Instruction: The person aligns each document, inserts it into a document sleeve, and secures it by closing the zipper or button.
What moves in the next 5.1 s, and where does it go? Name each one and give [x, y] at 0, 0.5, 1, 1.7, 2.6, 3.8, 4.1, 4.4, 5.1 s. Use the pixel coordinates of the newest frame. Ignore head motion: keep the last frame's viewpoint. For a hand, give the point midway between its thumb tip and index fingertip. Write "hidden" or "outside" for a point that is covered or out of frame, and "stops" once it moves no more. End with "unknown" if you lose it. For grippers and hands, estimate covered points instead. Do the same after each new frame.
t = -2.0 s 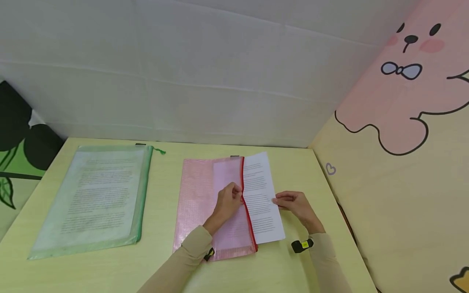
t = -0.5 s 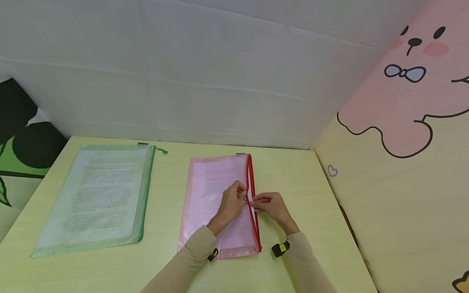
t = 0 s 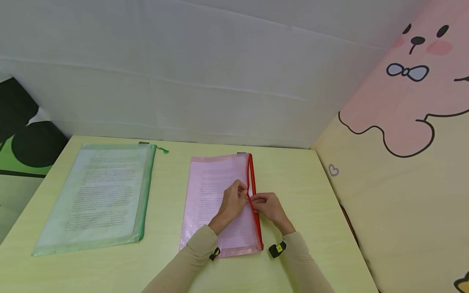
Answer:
left hand: [240, 190] [240, 190] [240, 190] [240, 190] [249, 211] [248, 239] [245, 239] [244, 239] [243, 243]
right hand: [244, 201] [248, 206] [258, 233] [256, 243] [252, 235] [250, 236] [251, 233] [251, 228] [255, 210]

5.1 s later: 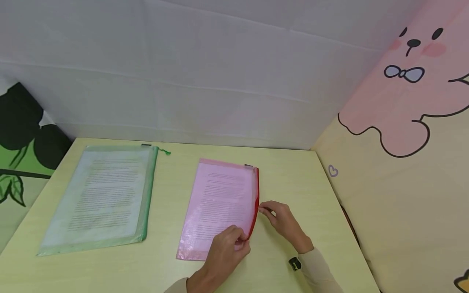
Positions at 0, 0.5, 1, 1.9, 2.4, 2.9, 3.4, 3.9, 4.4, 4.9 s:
pink translucent sleeve with red zipper: [221, 209] [221, 210] [221, 210] [225, 214] [225, 214] [225, 215] [225, 217] [227, 219] [230, 215] [229, 212]
white printed document: [219, 209] [219, 210] [219, 210] [223, 214] [223, 214] [223, 215] [223, 217] [225, 219] [228, 215] [227, 212]
left hand: [239, 242] [238, 246] [237, 249] [237, 256] [237, 254] [240, 255] [244, 259] [237, 251] [209, 224] [187, 209]
right hand: [252, 210] [255, 199] [257, 189] [263, 177] [262, 187] [257, 203] [257, 207] [256, 206] [258, 205] [261, 204]

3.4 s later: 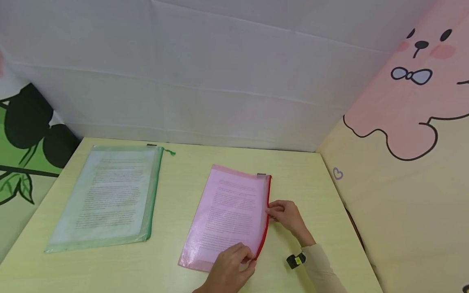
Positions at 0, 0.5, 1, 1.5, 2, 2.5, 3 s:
pink translucent sleeve with red zipper: [228, 217] [231, 219] [233, 215] [232, 213] [233, 206] [231, 196] [230, 194]
white printed document: [226, 217] [229, 219] [231, 215] [230, 213] [231, 206] [229, 196] [228, 194]
left hand: [247, 260] [240, 252] [212, 224] [191, 209] [193, 204] [190, 192] [193, 189]
right hand: [260, 208] [259, 207] [262, 206] [264, 205] [264, 195] [257, 184] [254, 181]

